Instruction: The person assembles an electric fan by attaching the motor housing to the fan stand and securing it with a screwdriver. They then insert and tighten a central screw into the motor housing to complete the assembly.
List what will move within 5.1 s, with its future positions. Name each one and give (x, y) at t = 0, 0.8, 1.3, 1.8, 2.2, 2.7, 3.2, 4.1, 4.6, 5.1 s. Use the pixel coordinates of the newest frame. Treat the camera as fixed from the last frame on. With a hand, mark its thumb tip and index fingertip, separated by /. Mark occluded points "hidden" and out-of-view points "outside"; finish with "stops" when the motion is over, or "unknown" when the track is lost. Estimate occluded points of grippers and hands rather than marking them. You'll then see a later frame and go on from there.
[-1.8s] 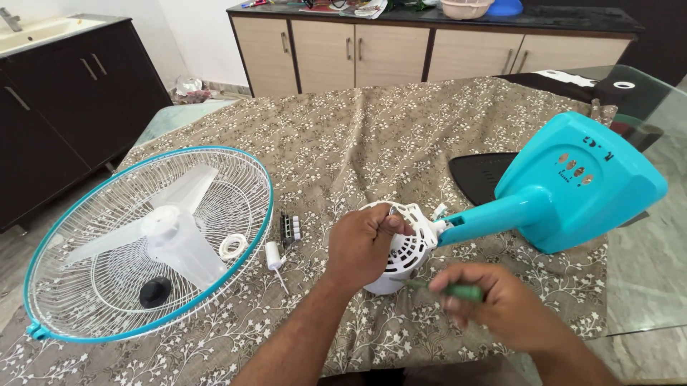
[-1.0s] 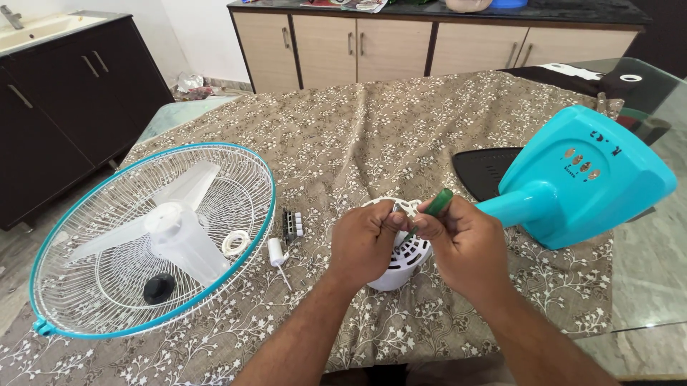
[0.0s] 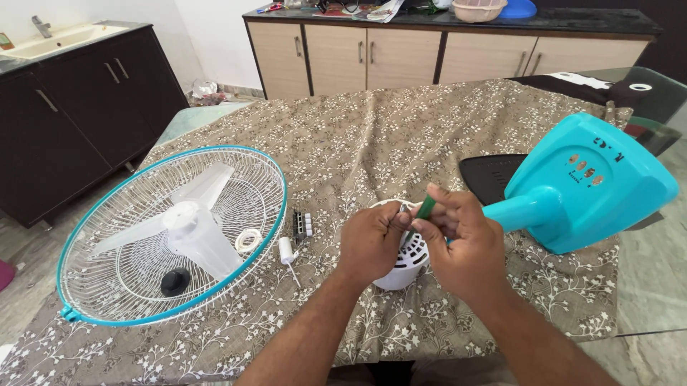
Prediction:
left hand: (412, 210)/(401, 227) (408, 215)/(404, 224) (409, 211)/(404, 226) (412, 211)/(397, 228) (408, 211)/(404, 217) (408, 215)/(397, 226) (400, 209)/(392, 221) (410, 204)/(395, 220) (407, 205)/(394, 220) (406, 207)/(407, 205)
right hand: (416, 222)/(431, 189) (403, 222)/(410, 197) (402, 210)/(416, 196) (412, 212)/(425, 197) (419, 218)/(426, 193) (417, 217)/(433, 197) (411, 218)/(425, 198) (416, 213)/(428, 196) (421, 216)/(431, 196) (409, 218)/(419, 203)

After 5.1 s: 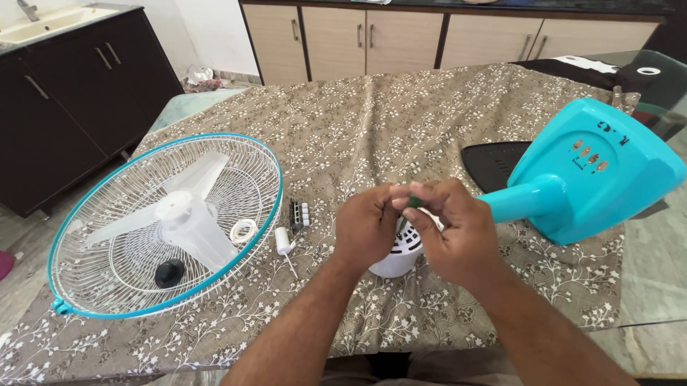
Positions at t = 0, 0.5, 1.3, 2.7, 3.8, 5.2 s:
green-handled screwdriver: (411, 207) (413, 200) (417, 202) (409, 204) (414, 207) (424, 196)
left hand: (405, 199)/(406, 196) (403, 197)/(392, 207) (403, 199)/(391, 213) (401, 199)/(390, 213) (402, 197)/(388, 213) (404, 197)/(400, 214)
right hand: (408, 210)/(418, 195) (400, 203)/(415, 167) (399, 197)/(422, 187) (402, 208)/(416, 178) (406, 213)/(425, 190) (417, 194)/(440, 169)

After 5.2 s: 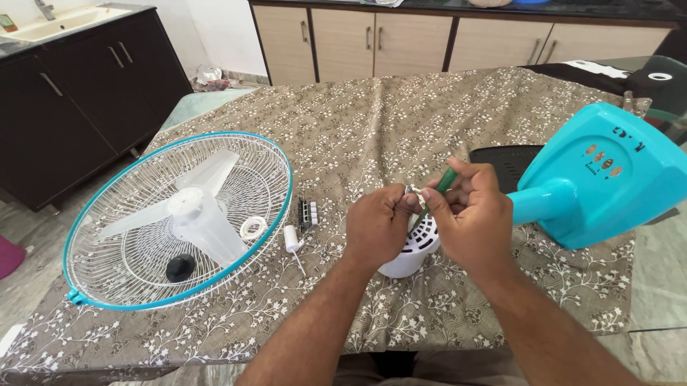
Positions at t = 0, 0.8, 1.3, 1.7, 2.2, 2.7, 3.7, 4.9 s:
turquoise fan stand with white motor housing: (539, 203) (538, 204) (561, 198) (541, 202) (540, 201) (541, 201) (543, 206) (549, 213)
green-handled screwdriver: (436, 193) (427, 199) (478, 185) (528, 239) (491, 256) stops
left hand: (416, 193)/(411, 210) (416, 193)/(403, 208) (415, 189)/(414, 206) (415, 190)/(413, 207) (416, 190)/(414, 207) (417, 191)/(413, 208) (435, 229)/(427, 235) (394, 259)/(396, 256)
right hand: (429, 191)/(452, 167) (419, 198)/(435, 176) (473, 181)/(501, 158) (521, 229)/(545, 223) (537, 234)/(531, 232) (529, 274)/(535, 266) (436, 281)/(424, 281) (464, 235)/(409, 263)

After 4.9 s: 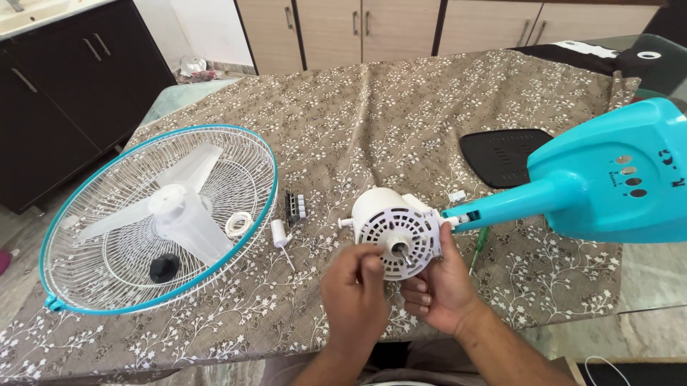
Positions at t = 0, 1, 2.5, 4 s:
small metal screw: hidden hidden (449, 241) (420, 239)
left hand: (378, 251)/(381, 248) (387, 247)/(407, 262) (400, 253)/(417, 269) (398, 255)/(415, 267)
right hand: (451, 223)/(395, 254) (435, 235)/(451, 227) (465, 249)/(452, 244) (428, 247)/(426, 237)

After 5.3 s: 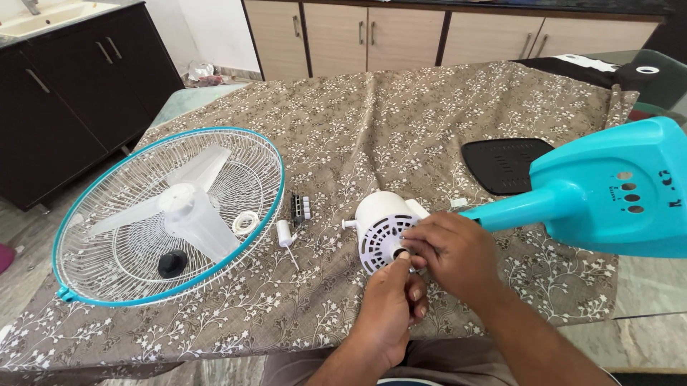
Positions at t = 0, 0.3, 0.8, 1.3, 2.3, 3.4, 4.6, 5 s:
green-handled screwdriver: hidden hidden hidden hidden hidden (474, 261) hidden (428, 265)
left hand: (405, 259)/(420, 268) (404, 259)/(420, 268) (405, 260)/(421, 276) (405, 261)/(424, 272) (408, 268)/(426, 276) (403, 258)/(423, 273) (412, 269)/(420, 287) (407, 267)/(421, 286)
right hand: (406, 243)/(409, 234) (400, 240)/(406, 233) (393, 239)/(408, 238) (404, 239)/(417, 233) (397, 245)/(393, 219) (485, 263)/(477, 253) (462, 266)/(455, 265) (426, 280)/(422, 255)

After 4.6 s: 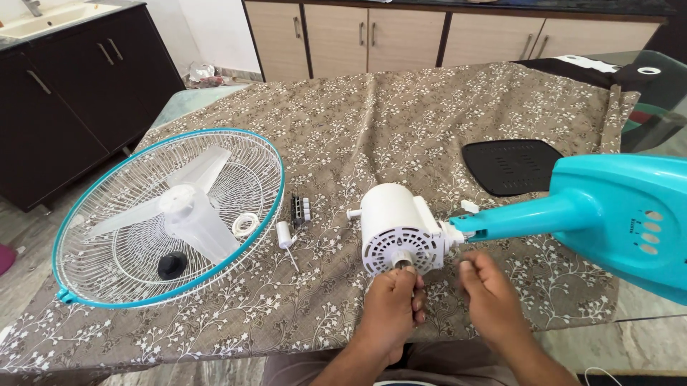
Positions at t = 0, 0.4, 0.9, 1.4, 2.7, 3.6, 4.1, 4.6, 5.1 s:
turquoise fan stand with white motor housing: (545, 214) (535, 208) (528, 205) stops
green-handled screwdriver: hidden (428, 266) (406, 261) (405, 261) (416, 265) (424, 270) (422, 269) (414, 263) (413, 262)
right hand: (463, 267)/(455, 266) (426, 282)/(423, 256) (415, 271)/(421, 268) (418, 272)/(418, 274) (420, 275)/(423, 273) (431, 283)/(433, 268) (430, 285)/(436, 273) (422, 281)/(431, 262) (422, 274)/(440, 276)

